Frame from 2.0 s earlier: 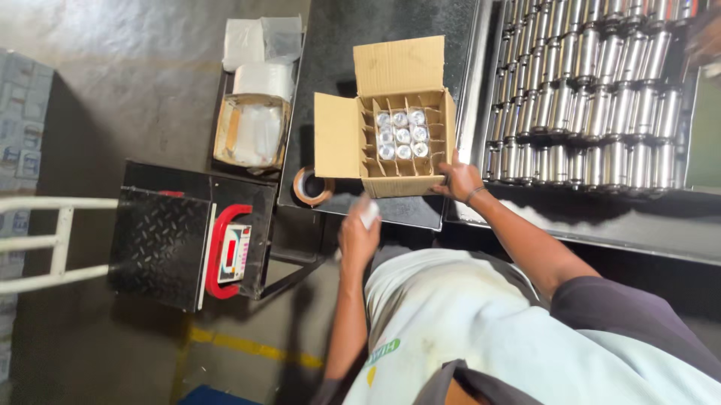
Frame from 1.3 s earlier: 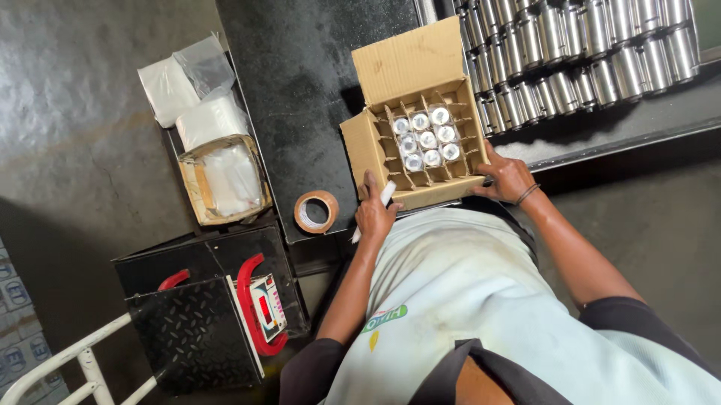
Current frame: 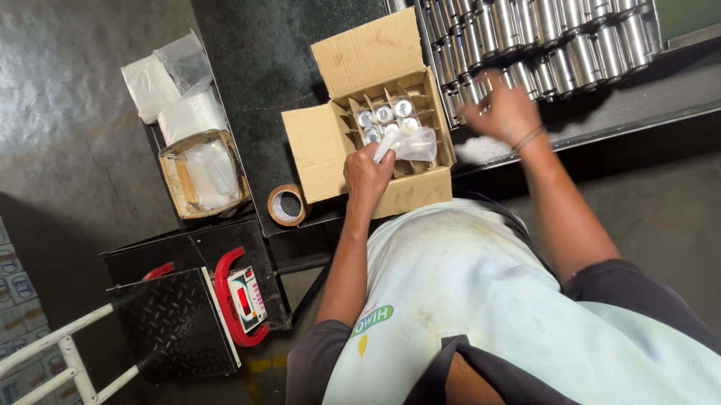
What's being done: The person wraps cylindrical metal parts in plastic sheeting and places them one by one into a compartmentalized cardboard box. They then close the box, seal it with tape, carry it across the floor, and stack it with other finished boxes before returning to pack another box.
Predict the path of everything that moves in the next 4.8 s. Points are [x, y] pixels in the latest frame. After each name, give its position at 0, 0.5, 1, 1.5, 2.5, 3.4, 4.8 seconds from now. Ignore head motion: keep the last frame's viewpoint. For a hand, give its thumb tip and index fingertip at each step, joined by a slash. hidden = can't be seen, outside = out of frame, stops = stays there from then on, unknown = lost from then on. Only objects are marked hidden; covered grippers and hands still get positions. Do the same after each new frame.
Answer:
folded bundle of plastic bags: [384, 147] [391, 148] [358, 191] [378, 185] [383, 159] [357, 212] [378, 155]
steel cylinder: hidden [446, 141] [441, 164] [391, 169] stops
steel cylinder: hidden hidden hidden hidden [483, 109] [375, 178] hidden
clear plastic bag: [415, 144] [415, 143] [420, 163] [391, 172] hidden hidden hidden
clear plastic bag: hidden hidden hidden hidden [413, 147] [375, 177] hidden
left hand: [391, 150]/[382, 152] [400, 145]/[396, 149] [365, 163]/[366, 160] [375, 165]/[380, 156] [395, 155]/[393, 154] [352, 192]/[356, 187] [390, 149]/[381, 141]
right hand: [462, 113]/[484, 83] [464, 132]/[459, 140] [434, 177]/[439, 149] [399, 182]/[402, 169] [502, 117]/[498, 126] [390, 179]/[362, 155] [512, 29]/[520, 38]

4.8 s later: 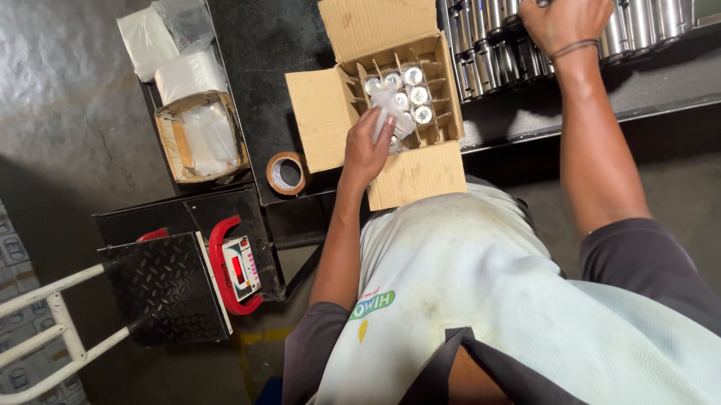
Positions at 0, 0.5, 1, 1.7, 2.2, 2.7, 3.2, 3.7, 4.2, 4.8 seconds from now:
folded bundle of plastic bags: [381, 124] [376, 126] [379, 141] [348, 132] [386, 142] [358, 166] [383, 162] [371, 137] [390, 121] [387, 121]
steel cylinder: [543, 4] [425, 82] [407, 78] [420, 82] [407, 113] [454, 125] [405, 138] stops
clear plastic bag: [392, 110] [380, 101] [392, 120] [372, 109] [376, 102] [449, 116] [406, 137] hidden hidden hidden
left hand: [393, 118]/[384, 110] [386, 120]/[374, 109] [391, 139]/[386, 136] [353, 127]/[349, 132] [390, 144]/[395, 125] [353, 134]/[359, 140] [382, 144]/[386, 135] [389, 126]/[391, 120] [413, 124]/[410, 127] [426, 141]/[413, 117]
right hand: outside/[540, 6] [435, 100]/[438, 98] [406, 120]/[401, 96] [430, 94]/[443, 85] [422, 120]/[422, 117] [442, 142]/[448, 119] [411, 152]/[416, 135] [447, 117]/[442, 127] [447, 117]/[444, 97] [449, 105]/[448, 103]

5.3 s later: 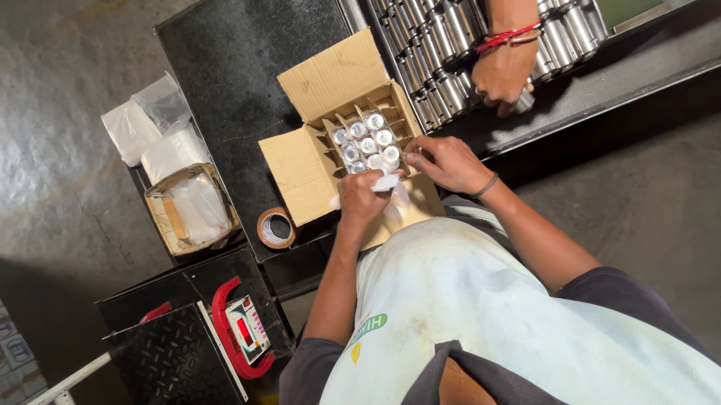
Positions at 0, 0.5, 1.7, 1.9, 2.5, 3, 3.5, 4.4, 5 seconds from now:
folded bundle of plastic bags: [385, 183] [373, 187] [368, 171] [396, 178] [352, 217] [368, 206] [368, 181] [372, 169] [348, 230]
steel cylinder: hidden hidden [420, 158] [383, 161] [435, 157] [402, 173] hidden hidden hidden
steel cylinder: hidden hidden hidden hidden hidden hidden hidden [429, 157] [347, 173]
clear plastic bag: [399, 200] [411, 180] [388, 158] [365, 160] [418, 152] [403, 173] hidden hidden hidden
clear plastic bag: hidden hidden hidden hidden hidden hidden [422, 188] [392, 158] [347, 173]
left hand: [401, 185]/[399, 184] [404, 184]/[403, 187] [380, 165]/[377, 170] [384, 170]/[387, 169] [344, 190]/[344, 194] [365, 181]/[363, 173] [380, 172]/[380, 170] [384, 169]/[380, 170] [328, 206]/[333, 207]
right hand: [408, 164]/[406, 154] [409, 175]/[394, 146] [431, 149]/[425, 158] [404, 171]/[398, 152] [438, 167]/[439, 147] [400, 181]/[401, 160] [414, 166]/[415, 163] [446, 146]/[436, 151] [351, 186]/[339, 170]

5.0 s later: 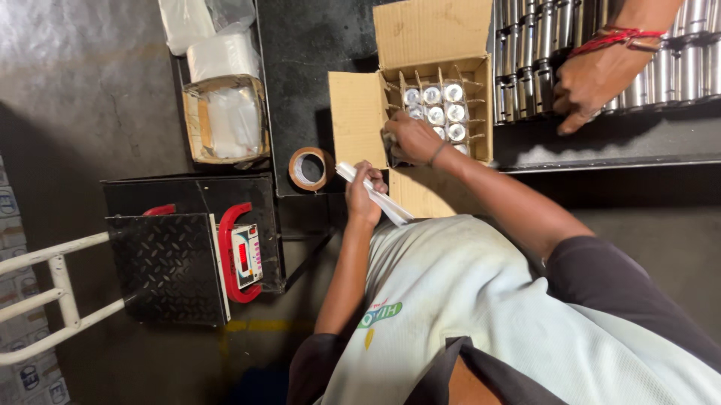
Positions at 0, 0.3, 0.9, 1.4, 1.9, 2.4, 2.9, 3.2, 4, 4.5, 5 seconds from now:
folded bundle of plastic bags: [375, 194] [389, 192] [418, 141] [406, 137] [441, 156] [383, 185] [398, 157] [423, 133] [411, 183] [405, 157] [423, 201]
steel cylinder: [394, 137] [397, 134] hidden hidden [407, 145] stops
steel cylinder: hidden hidden hidden [592, 23] [444, 138] [396, 123] [403, 127] stops
clear plastic bag: hidden hidden [441, 156] [426, 126] [427, 141] [397, 123] hidden hidden hidden hidden hidden
clear plastic bag: hidden hidden hidden hidden hidden hidden hidden [462, 154] [486, 136] [449, 142] [455, 151]
left hand: [364, 163]/[368, 166] [385, 171]/[391, 164] [431, 147]/[431, 143] [418, 136]/[414, 136] [433, 154]/[440, 142] [379, 159]/[386, 156] [398, 149]/[402, 134] [430, 137]/[435, 117] [446, 129]/[440, 131] [455, 116]/[439, 109] [459, 143]/[454, 165]
right hand: [393, 152]/[387, 131] [394, 140]/[388, 122] [460, 154]/[463, 139] [572, 42]/[599, 42] [456, 145]/[457, 125] [394, 133]/[390, 113] [417, 147]/[422, 143] [464, 132]/[466, 139] [451, 156]/[449, 145] [449, 189]/[443, 186] [458, 161]/[456, 139]

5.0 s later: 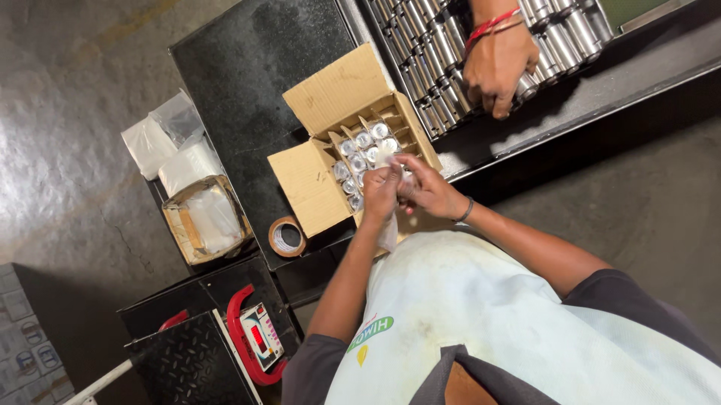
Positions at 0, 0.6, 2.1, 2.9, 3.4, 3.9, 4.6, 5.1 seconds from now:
folded bundle of plastic bags: [389, 228] [396, 239] [373, 247] hidden hidden hidden hidden hidden
steel cylinder: hidden hidden [410, 213] [340, 154] [343, 160] stops
steel cylinder: hidden hidden hidden hidden hidden hidden [421, 168] [406, 190]
clear plastic bag: [397, 175] [406, 194] [405, 212] [342, 153] hidden hidden hidden hidden
clear plastic bag: hidden hidden hidden [368, 208] [401, 195] [411, 175] [381, 157] [398, 189]
left hand: [399, 167]/[404, 187] [403, 190]/[410, 207] [337, 199]/[343, 202] [334, 208]/[330, 198] [383, 190]/[378, 195] [401, 188]/[396, 192] [392, 179]/[393, 184] [360, 179]/[369, 181]
right hand: [398, 185]/[390, 166] [403, 185]/[391, 167] [402, 198]/[399, 202] [337, 167]/[328, 154] [406, 175]/[404, 163] [433, 175]/[456, 128] [441, 148]/[436, 165] [397, 178]/[389, 170]

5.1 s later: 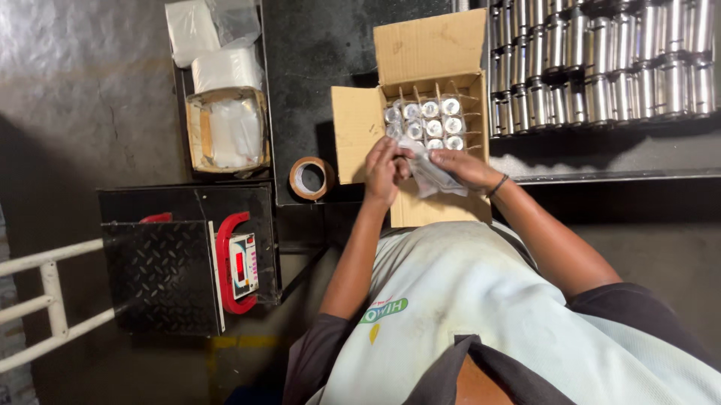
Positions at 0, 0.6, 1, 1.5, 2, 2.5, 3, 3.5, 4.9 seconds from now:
steel cylinder: [439, 171] [396, 97] stops
clear plastic bag: [428, 169] [403, 95] hidden hidden hidden hidden hidden hidden hidden
stack of plastic bags: [235, 132] [235, 132] [235, 132] [235, 132] [236, 127] [240, 124] [241, 125] [235, 125] [426, 150]
left hand: [396, 143]/[404, 149] [349, 194]/[356, 199] [275, 156]/[274, 156] [241, 134]/[211, 123] [249, 124]/[243, 127] [259, 133]/[223, 129] [257, 134]/[229, 125] [262, 134]/[246, 131] [406, 155]/[405, 144]
right hand: [431, 157]/[424, 147] [394, 93]/[409, 76] [422, 150]/[430, 126] [438, 156]/[443, 138] [440, 156]/[445, 139] [442, 157]/[446, 141] [438, 156]/[443, 141] [437, 153]/[442, 138] [460, 158]/[455, 143]

